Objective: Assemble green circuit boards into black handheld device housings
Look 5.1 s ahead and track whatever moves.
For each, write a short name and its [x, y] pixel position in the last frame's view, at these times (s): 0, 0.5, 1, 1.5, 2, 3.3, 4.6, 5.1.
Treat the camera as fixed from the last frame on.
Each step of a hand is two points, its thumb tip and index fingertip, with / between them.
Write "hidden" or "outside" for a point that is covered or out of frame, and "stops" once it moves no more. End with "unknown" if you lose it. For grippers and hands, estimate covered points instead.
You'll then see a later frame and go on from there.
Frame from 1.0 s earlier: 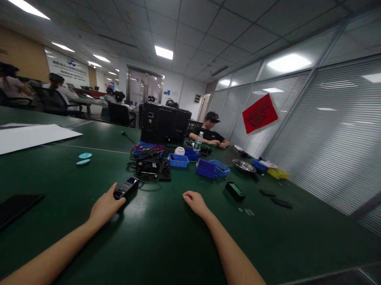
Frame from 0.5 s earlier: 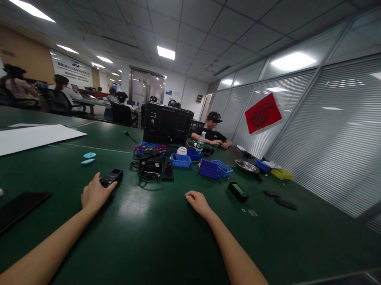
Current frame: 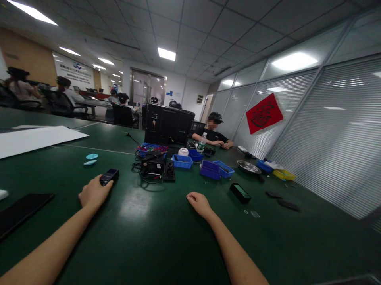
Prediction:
black handheld device housing: [109, 177] [105, 177] [100, 176] [116, 183] [156, 191] [201, 189] [184, 197] [185, 197]
left hand: [113, 179]/[104, 176] [108, 176]/[97, 174] [103, 176]/[92, 175] [121, 185]/[113, 182] [158, 192]/[154, 184] [175, 210]/[182, 202] [174, 210]/[181, 205] [175, 209]/[180, 199]
right hand: [189, 197]/[187, 198] [189, 197]/[186, 199] [189, 198]/[186, 199] [189, 198]/[186, 199] [188, 199]/[185, 199] [199, 193]/[207, 182] [192, 194]/[190, 192] [188, 197]/[188, 191]

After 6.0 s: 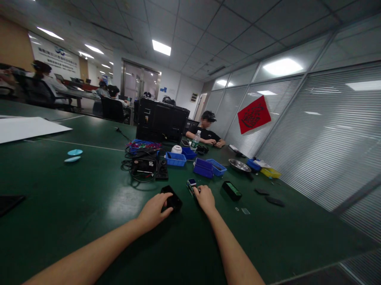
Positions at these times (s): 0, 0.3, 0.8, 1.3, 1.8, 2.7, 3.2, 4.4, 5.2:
black handheld device housing: [171, 199] [171, 199] [172, 199] [171, 199] [171, 199] [172, 201] [172, 201] [173, 200] [186, 190]
green circuit board with display: [193, 188] [185, 191] [185, 192] [185, 189] [190, 190] [183, 185] [175, 194] [173, 196] [186, 188]
left hand: [170, 209]/[173, 196] [169, 208]/[171, 193] [169, 206]/[171, 193] [167, 206]/[169, 192] [164, 204]/[168, 192] [165, 206]/[165, 188] [165, 207]/[164, 187] [161, 202]/[163, 191] [163, 203]/[165, 191]
right hand: [195, 188]/[196, 191] [188, 190]/[189, 188] [186, 196]/[189, 192] [186, 197]/[188, 189] [190, 194]/[194, 187] [188, 192]/[187, 183] [180, 201]/[178, 190] [176, 205]/[178, 197] [189, 192]/[191, 190]

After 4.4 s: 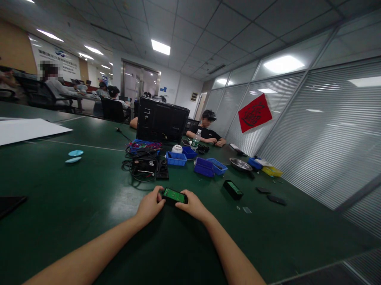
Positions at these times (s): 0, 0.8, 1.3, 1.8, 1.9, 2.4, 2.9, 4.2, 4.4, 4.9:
black handheld device housing: [174, 199] [187, 189] [183, 192] [188, 190] [186, 189] [184, 194] [167, 195] [119, 183] [108, 178] [97, 173]
green circuit board with display: [174, 196] [187, 188] [179, 194] hidden hidden hidden hidden hidden hidden hidden
left hand: [163, 201]/[164, 190] [164, 202]/[166, 190] [164, 202]/[167, 191] [165, 202]/[167, 192] [165, 202]/[167, 192] [166, 200]/[166, 190] [169, 208]/[175, 195] [121, 187]/[118, 173] [111, 181]/[101, 169] [101, 179]/[85, 176]
right hand: [177, 204]/[179, 196] [190, 191]/[192, 189] [184, 198]/[187, 188] [190, 196]/[191, 186] [187, 196]/[189, 187] [187, 189]/[187, 185] [176, 198]/[175, 194] [182, 197]/[180, 195] stops

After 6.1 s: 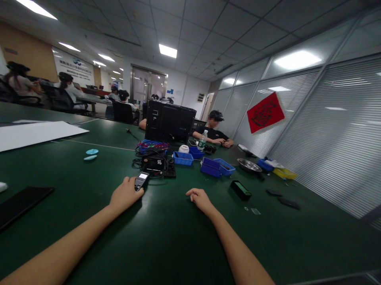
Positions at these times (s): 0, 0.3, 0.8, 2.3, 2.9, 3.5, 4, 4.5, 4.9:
black handheld device housing: [141, 182] [160, 191] [187, 193] [215, 177] [190, 191] [191, 192] [187, 193] [184, 201] [184, 201]
green circuit board with display: hidden hidden hidden [207, 186] [207, 186] [207, 186] [207, 186] [207, 186] [199, 187]
left hand: [143, 187]/[137, 180] [163, 198]/[157, 184] [183, 213]/[187, 204] [181, 215]/[186, 209] [181, 215]/[185, 210] [180, 213]/[185, 208] [173, 201]/[175, 186] [176, 205]/[175, 185] [176, 205]/[177, 186]
right hand: [194, 197]/[186, 196] [192, 197]/[186, 196] [189, 190]/[189, 183] [213, 181]/[222, 174] [195, 187]/[192, 183] [196, 188]/[194, 186] [187, 197]/[189, 186] [207, 186]/[212, 188] [199, 189]/[205, 184]

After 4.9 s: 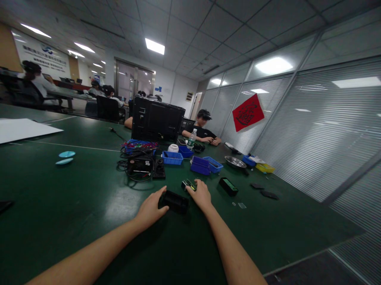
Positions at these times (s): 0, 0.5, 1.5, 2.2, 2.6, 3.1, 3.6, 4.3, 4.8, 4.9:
black handheld device housing: [174, 202] [175, 202] [174, 203] [174, 204] [174, 202] [175, 200] [174, 202] [167, 196] [165, 193] [164, 193]
green circuit board with display: [189, 186] [194, 185] [191, 184] [177, 195] [176, 195] [176, 198] [174, 199] [167, 193] hidden hidden
left hand: [166, 207]/[166, 187] [166, 206]/[167, 189] [166, 207]/[167, 190] [166, 207]/[168, 190] [165, 206]/[167, 190] [165, 207]/[166, 189] [164, 200]/[163, 201] [165, 203]/[166, 193] [161, 193]/[161, 190] [162, 194]/[160, 187]
right hand: [189, 188]/[194, 182] [195, 189]/[197, 184] [194, 189]/[195, 181] [182, 199]/[182, 193] [181, 202]/[181, 193] [180, 204]/[179, 192] [175, 200]/[175, 195] [176, 195]/[176, 187] stops

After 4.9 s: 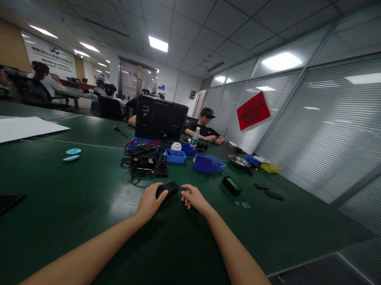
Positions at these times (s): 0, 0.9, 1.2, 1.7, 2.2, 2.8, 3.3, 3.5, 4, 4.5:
black handheld device housing: [167, 191] [170, 198] [170, 196] [171, 198] [173, 200] [174, 199] [174, 199] [168, 194] [161, 188] [156, 186]
left hand: [165, 191]/[163, 185] [164, 191]/[162, 181] [166, 192]/[165, 182] [171, 202]/[169, 185] [171, 200]/[172, 191] [168, 208]/[175, 193] [168, 208]/[174, 192] [164, 203]/[167, 190] [159, 196]/[159, 185] [156, 196]/[153, 188]
right hand: [181, 192]/[181, 187] [180, 194]/[178, 187] [181, 191]/[180, 187] [182, 192]/[180, 187] [181, 192]/[180, 186] [182, 188]/[181, 190] [189, 184]/[188, 188] [188, 187]/[187, 190] stops

